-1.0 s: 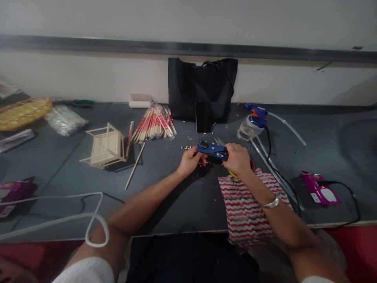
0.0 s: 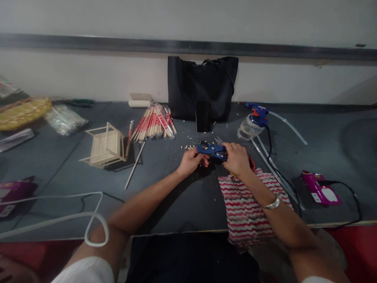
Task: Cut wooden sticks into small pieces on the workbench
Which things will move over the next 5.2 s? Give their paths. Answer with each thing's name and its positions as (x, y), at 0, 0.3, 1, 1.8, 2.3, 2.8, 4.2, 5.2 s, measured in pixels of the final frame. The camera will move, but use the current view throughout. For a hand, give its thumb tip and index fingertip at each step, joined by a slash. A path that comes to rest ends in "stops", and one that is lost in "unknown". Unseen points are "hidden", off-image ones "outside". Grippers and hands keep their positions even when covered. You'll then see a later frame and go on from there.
right hand: (225, 158)/(221, 146) (226, 158)/(221, 147) (224, 159)/(222, 153) (224, 159)/(222, 153) stops

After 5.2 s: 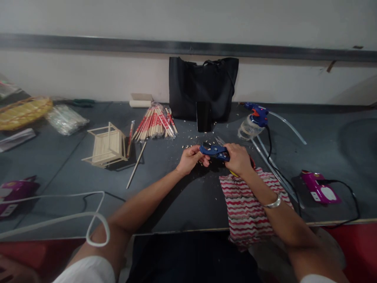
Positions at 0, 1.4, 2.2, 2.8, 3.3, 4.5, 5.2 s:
blue ratchet cutter: (217, 153) (214, 157) (220, 161) (220, 158) (219, 158) (215, 151) (214, 153)
left hand: (208, 151)/(205, 155) (203, 147)/(204, 148) (206, 156)/(204, 157) (206, 150)/(202, 153) (207, 151)/(202, 153) (203, 143)/(199, 157) (203, 144)/(201, 157)
right hand: (226, 158)/(222, 150) (223, 161)/(222, 155) (231, 163)/(229, 158) (230, 155)/(230, 153) (229, 157)/(227, 153) (224, 154)/(222, 149) (224, 155)/(222, 152)

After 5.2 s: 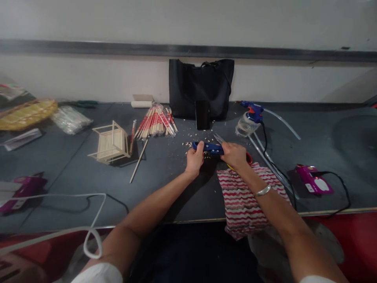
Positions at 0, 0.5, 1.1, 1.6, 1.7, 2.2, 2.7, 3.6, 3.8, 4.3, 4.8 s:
blue ratchet cutter: (212, 149) (216, 150) (222, 144) (244, 130) (245, 129) (242, 132) (235, 134) (233, 135) (232, 135) (232, 135) (235, 133)
left hand: (202, 141)/(200, 153) (201, 143)/(201, 153) (195, 142)/(196, 142) (196, 144)/(195, 140) (202, 148)/(203, 142) (184, 122)/(184, 121) (181, 119)/(184, 118) (186, 129)/(189, 126) (194, 141)/(198, 141) (168, 118)/(170, 118) (174, 123)/(174, 123)
right hand: (222, 151)/(221, 149) (226, 148)/(223, 140) (229, 143)/(228, 133) (233, 137)/(237, 132) (233, 137)/(237, 134) (230, 138)/(234, 135) (228, 141)/(232, 135) stops

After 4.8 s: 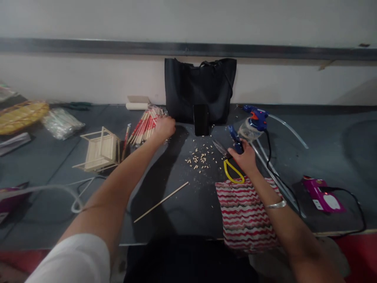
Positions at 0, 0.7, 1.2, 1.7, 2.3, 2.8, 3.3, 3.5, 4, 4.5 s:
blue ratchet cutter: (236, 140) (259, 138) (253, 137) (228, 152) (223, 149) (228, 147) (232, 143) (232, 143) (230, 145) (230, 146)
left hand: (171, 127)/(171, 127) (216, 132)/(218, 131) (221, 125)/(221, 126) (221, 130)/(222, 130) (219, 132)/(221, 133) (218, 135)/(220, 135) (212, 146)/(215, 146) (204, 152)/(207, 155) (189, 113)/(191, 119) unknown
right hand: (228, 148)/(233, 141) (239, 144)/(242, 144) (237, 145)/(238, 143) (223, 158)/(226, 152) (223, 157)/(226, 151) (227, 157)/(232, 153) (233, 156)/(236, 150) stops

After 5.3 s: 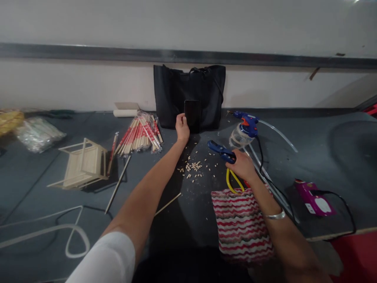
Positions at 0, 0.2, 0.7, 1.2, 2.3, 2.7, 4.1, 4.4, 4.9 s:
black smartphone: (193, 116) (193, 117) (193, 119) (193, 123) stops
pile of small wood pieces: (193, 167) (193, 167) (193, 167) (193, 167) (193, 167) (196, 169) (188, 165) (196, 171) (198, 174)
left hand: (182, 117)/(185, 115) (183, 117)/(185, 115) (183, 117)/(185, 113) (187, 125)/(189, 121) (197, 144)/(198, 142) (198, 171)/(204, 166) (211, 171)/(209, 172) (196, 166)/(198, 164) (203, 156)/(206, 160)

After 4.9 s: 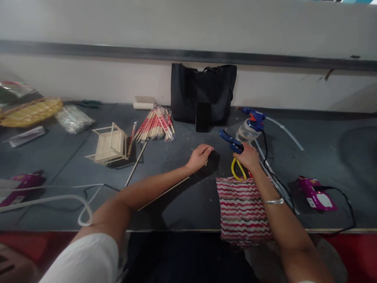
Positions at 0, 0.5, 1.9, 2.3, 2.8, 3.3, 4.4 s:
blue ratchet cutter: (233, 142) (233, 142) (218, 159) (218, 162) (218, 165) (219, 165) (216, 161)
long wooden stick: (164, 193) (164, 193) (200, 160) (194, 161) (191, 165) (190, 164) (199, 162)
left hand: (210, 147)/(213, 151) (218, 147)/(218, 154) (206, 159)/(203, 161) (211, 163)/(207, 165) (207, 166)/(206, 169) (204, 166)/(205, 170) (205, 160)/(201, 168)
right hand: (234, 154)/(236, 148) (234, 154)/(236, 147) (217, 163)/(217, 149) (219, 164)/(217, 148) (222, 167)/(217, 148) (221, 165)/(218, 149) (221, 166)/(222, 166)

